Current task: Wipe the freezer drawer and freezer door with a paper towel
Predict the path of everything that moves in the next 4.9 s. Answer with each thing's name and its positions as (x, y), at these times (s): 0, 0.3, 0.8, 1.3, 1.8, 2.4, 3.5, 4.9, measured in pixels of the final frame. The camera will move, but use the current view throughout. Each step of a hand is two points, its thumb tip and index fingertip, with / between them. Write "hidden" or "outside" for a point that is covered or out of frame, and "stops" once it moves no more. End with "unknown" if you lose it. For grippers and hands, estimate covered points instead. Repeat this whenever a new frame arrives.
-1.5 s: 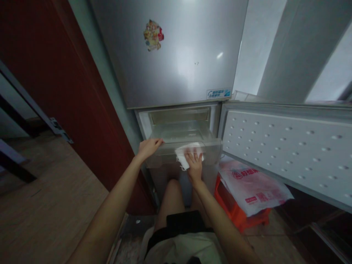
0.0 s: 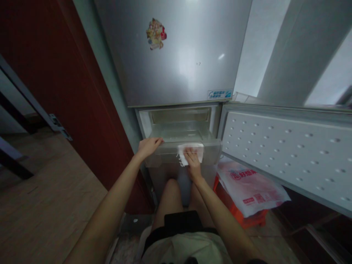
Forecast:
white paper towel: (191, 154) (172, 154) (189, 153) (178, 154) (168, 160) (169, 160) (171, 165) (180, 161)
right hand: (190, 161)/(182, 152) (170, 160)/(163, 153) (187, 160)/(179, 152) (177, 162)/(169, 153) (165, 165)/(159, 159) (166, 167)/(160, 160) (169, 172)/(162, 167) (178, 167)/(171, 160)

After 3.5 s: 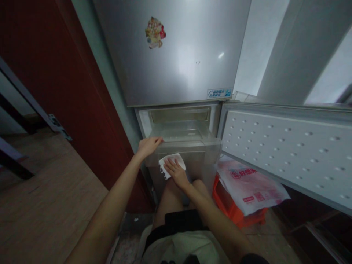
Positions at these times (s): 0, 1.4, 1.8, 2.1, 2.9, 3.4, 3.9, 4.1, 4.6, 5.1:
white paper towel: (172, 164) (180, 161) (188, 161) (179, 160) (179, 158) (188, 158) (171, 162) (173, 163) (193, 163) (176, 154)
right hand: (169, 171)/(163, 167) (178, 167)/(171, 160) (188, 168)/(181, 158) (180, 167)/(171, 158) (179, 160)/(177, 158) (190, 165)/(184, 160) (165, 165)/(163, 162) (168, 166)/(167, 163) (189, 164)/(187, 163) (176, 160)/(170, 156)

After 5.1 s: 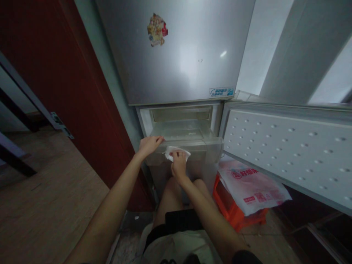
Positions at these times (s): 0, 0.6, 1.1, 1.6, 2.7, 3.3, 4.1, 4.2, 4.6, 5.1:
white paper towel: (177, 153) (169, 162) (169, 156) (179, 161) (196, 161) (197, 162) (198, 164) (199, 160) (194, 155) (174, 154)
right hand: (177, 159)/(171, 155) (163, 163)/(163, 161) (166, 159)/(163, 155) (174, 164)/(173, 160) (194, 163)/(192, 161) (195, 164)/(193, 162) (196, 172)/(196, 162) (196, 167)/(198, 158) (191, 160)/(192, 151) (171, 162)/(168, 153)

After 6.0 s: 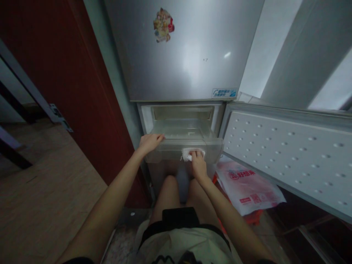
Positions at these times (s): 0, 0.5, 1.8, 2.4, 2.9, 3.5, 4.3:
white paper towel: (193, 154) (180, 151) (166, 155) (165, 157) (167, 161) (191, 157) (171, 159)
right hand: (193, 159)/(189, 155) (180, 160)/(176, 153) (163, 159)/(161, 156) (162, 161)/(159, 159) (164, 162)/(162, 160) (191, 161)/(188, 157) (169, 161)/(166, 160)

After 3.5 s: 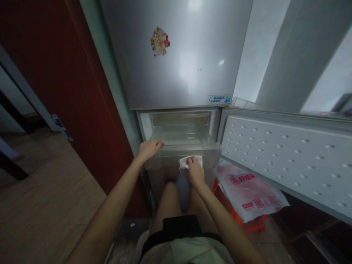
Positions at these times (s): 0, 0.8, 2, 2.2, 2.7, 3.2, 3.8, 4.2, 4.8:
white paper towel: (191, 162) (170, 165) (174, 168) (185, 167) (208, 175) (213, 173) (202, 162) (200, 157) (197, 151)
clear plastic freezer drawer: (181, 149) (181, 149) (181, 149) (181, 148) (181, 149) (182, 147) (180, 147) (182, 143) (180, 138)
left hand: (163, 142)/(162, 145) (163, 142)/(162, 145) (163, 142)/(162, 145) (163, 142)/(163, 145) (161, 141)/(163, 140) (164, 159)/(169, 157) (163, 166)/(156, 154) (167, 162)/(161, 150) (166, 150)/(161, 139)
right hand: (191, 166)/(187, 163) (169, 167)/(165, 166) (174, 171)/(170, 170) (188, 171)/(183, 169) (209, 188)/(204, 176) (219, 184)/(211, 176) (214, 169)/(207, 166) (211, 162)/(207, 162) (205, 153)/(202, 154)

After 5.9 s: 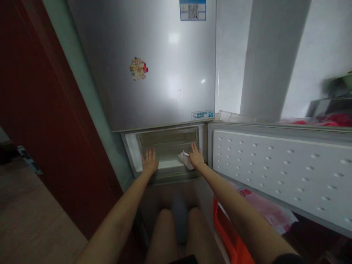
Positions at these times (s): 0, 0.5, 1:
white paper towel: (186, 160) (187, 158) (195, 156)
left hand: (158, 161)/(154, 149) (161, 161)/(154, 148) (191, 176)/(184, 167)
right hand: (192, 155)/(190, 155) (193, 154)/(189, 155) (201, 158)/(196, 155)

